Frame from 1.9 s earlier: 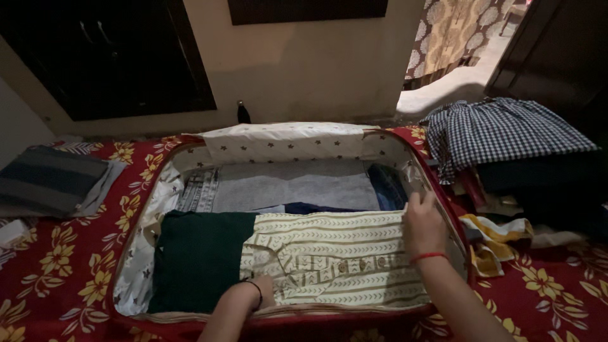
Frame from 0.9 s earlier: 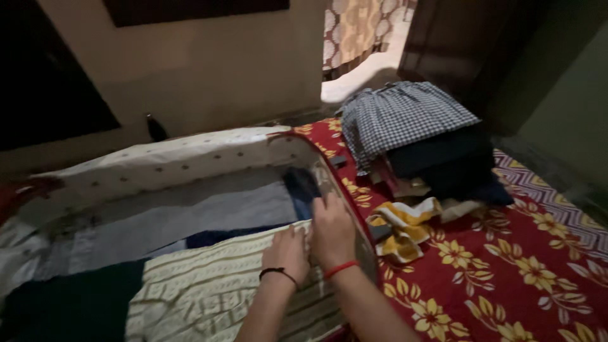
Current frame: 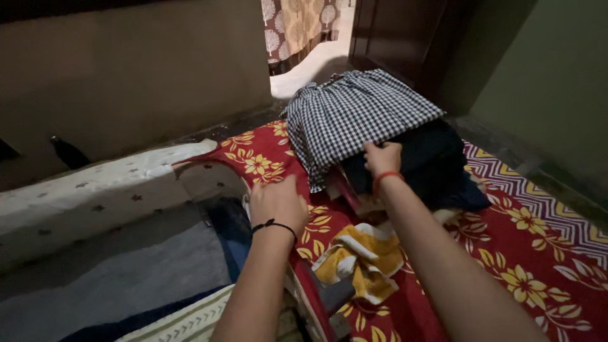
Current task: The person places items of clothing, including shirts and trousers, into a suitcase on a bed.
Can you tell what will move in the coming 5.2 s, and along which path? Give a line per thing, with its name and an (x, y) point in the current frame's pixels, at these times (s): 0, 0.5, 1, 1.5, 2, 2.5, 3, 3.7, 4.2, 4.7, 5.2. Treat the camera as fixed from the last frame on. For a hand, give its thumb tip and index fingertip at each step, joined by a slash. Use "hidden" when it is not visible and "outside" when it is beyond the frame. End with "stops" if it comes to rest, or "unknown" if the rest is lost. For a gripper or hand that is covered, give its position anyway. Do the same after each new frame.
black and white checkered top: (356, 119) (353, 114) (344, 108) (302, 34) (34, 133) (170, 306) (167, 310) (163, 305) (161, 307) (153, 307) (102, 330)
left hand: (299, 197)/(292, 193) (296, 195)/(291, 189) (298, 198)/(290, 193) (304, 191)/(299, 201) (89, 241)/(161, 236) (4, 338)/(89, 339) (122, 310)/(104, 334) (126, 323)/(106, 323) outside/(85, 338) outside outside/(176, 259)
right hand: (366, 143)/(379, 144) (360, 121)/(378, 129) (349, 103)/(349, 104) outside outside (258, 262)/(284, 241) (249, 255)/(261, 227) (251, 244)/(248, 223) (259, 247)/(261, 234) (249, 252)/(247, 234) (210, 257)/(216, 236)

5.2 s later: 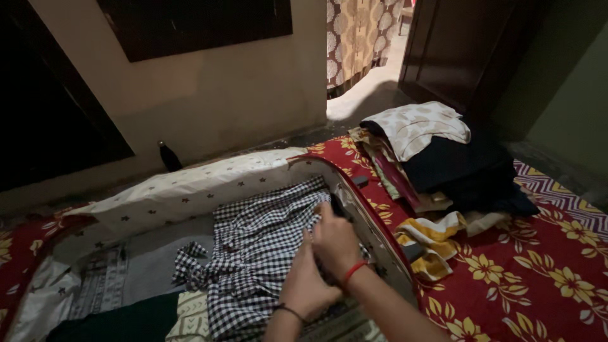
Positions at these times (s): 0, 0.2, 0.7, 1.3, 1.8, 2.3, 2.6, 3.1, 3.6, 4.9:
black and white checkered top: (266, 252) (267, 260) (265, 257) (272, 262) (278, 260) (280, 257) (272, 260) (291, 254) (285, 262) (288, 263)
left hand: (349, 281)/(303, 216) (320, 270)/(310, 233) (298, 256)/(288, 241) (335, 277)/(327, 249) (341, 297)/(338, 270) (340, 281)/(317, 245) (331, 285)/(311, 253) (268, 258)/(251, 242) (187, 257)/(173, 280) (296, 254)/(289, 229)
right hand: (318, 222)/(320, 209) (329, 218)/(322, 218) (341, 242)/(343, 236) (350, 229)/(352, 228) (346, 236)/(353, 229) (350, 235)/(355, 233) (335, 231)/(337, 222) (306, 256)/(315, 246) (320, 244)/(330, 241) (327, 236)/(326, 229)

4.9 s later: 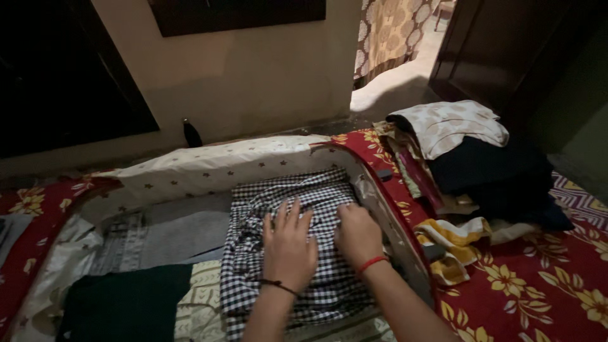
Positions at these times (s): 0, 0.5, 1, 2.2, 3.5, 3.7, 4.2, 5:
black and white checkered top: (299, 249) (301, 195) stops
white garment with beige spots: (449, 125) (449, 125) (449, 125) (449, 125) (442, 120) (438, 131) (451, 114) (463, 108)
left hand: (312, 238)/(307, 213) (366, 179)/(375, 169) (403, 213)/(393, 213) (405, 216)/(394, 218) (403, 207)/(398, 206) (397, 210)/(393, 210) (385, 216)/(381, 215) (399, 216)/(394, 214)
right hand: (343, 225)/(342, 218) (381, 168)/(384, 166) (441, 231)/(444, 229) (452, 152)/(457, 130) (483, 138)/(487, 137) (481, 151)/(482, 150) (453, 133)/(447, 108) (492, 107)/(485, 93)

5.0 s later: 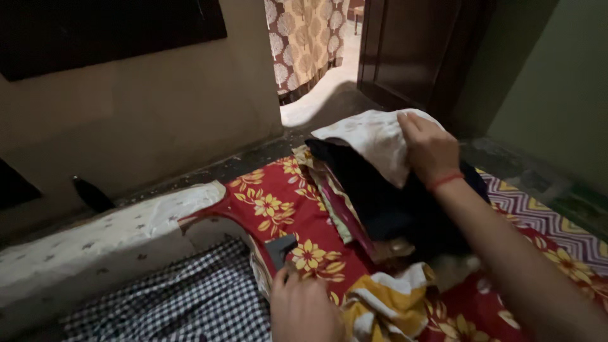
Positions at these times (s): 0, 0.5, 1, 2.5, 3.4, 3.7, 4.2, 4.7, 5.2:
white garment with beige spots: (378, 139) (390, 172) (392, 171) outside outside outside outside outside outside
left hand: (324, 300)/(319, 295) (329, 306)/(320, 303) (331, 304)/(317, 307) outside outside outside outside outside outside
right hand: (411, 132)/(401, 116) (401, 202)/(386, 183) (432, 166)/(418, 150) outside outside/(243, 337) outside outside/(227, 340) outside/(211, 314) outside/(226, 330)

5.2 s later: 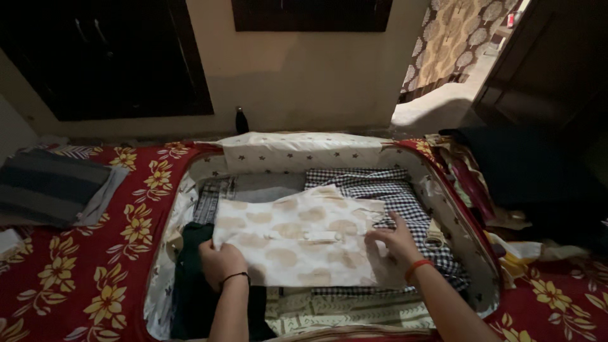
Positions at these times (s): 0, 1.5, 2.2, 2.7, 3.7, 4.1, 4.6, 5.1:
white garment with beige spots: (302, 240) (285, 247) (253, 231) (249, 247) (249, 242) (254, 235) (249, 231) (246, 233)
left hand: (220, 245)/(215, 241) (226, 239)/(213, 244) (236, 284)/(233, 290) (200, 281)/(187, 272) (191, 267)/(183, 253) (214, 245)/(214, 236) (226, 208)/(213, 213) (230, 205)/(221, 196)
right hand: (371, 232)/(387, 218) (344, 230)/(343, 212) (267, 152)/(275, 149) (265, 198)/(273, 191) (271, 213)/(281, 222) (276, 213)/(279, 213) (270, 207)/(278, 208) (254, 214)/(258, 219)

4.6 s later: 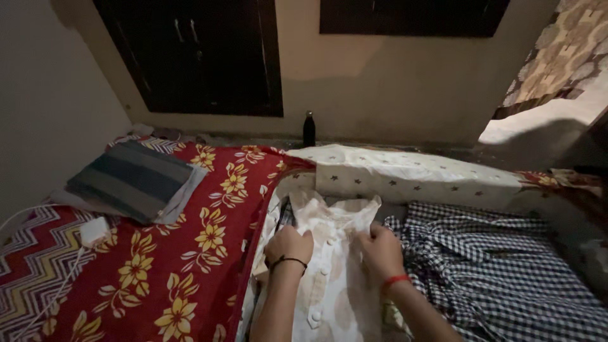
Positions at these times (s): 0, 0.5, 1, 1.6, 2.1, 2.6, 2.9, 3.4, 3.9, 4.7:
white garment with beige spots: (331, 261) (332, 268) (343, 260) (377, 282) (393, 283) (429, 240) (390, 273) (407, 285) (380, 281) (378, 293)
left hand: (308, 231)/(291, 233) (319, 233)/(308, 219) (394, 280)/(387, 238) (287, 283)/(274, 278) (297, 265)/(300, 260) (277, 249)/(287, 224) (262, 271)/(275, 256) (251, 267)/(265, 244) (210, 285)/(223, 247) (211, 287)/(228, 249)
right hand: (358, 236)/(364, 237) (344, 246)/(344, 250) (394, 242)/(380, 239) (454, 257)/(440, 244) (506, 250)/(492, 234) outside (536, 274)/(528, 265) (598, 282)/(560, 264) (564, 284)/(540, 269) (587, 284)/(574, 286)

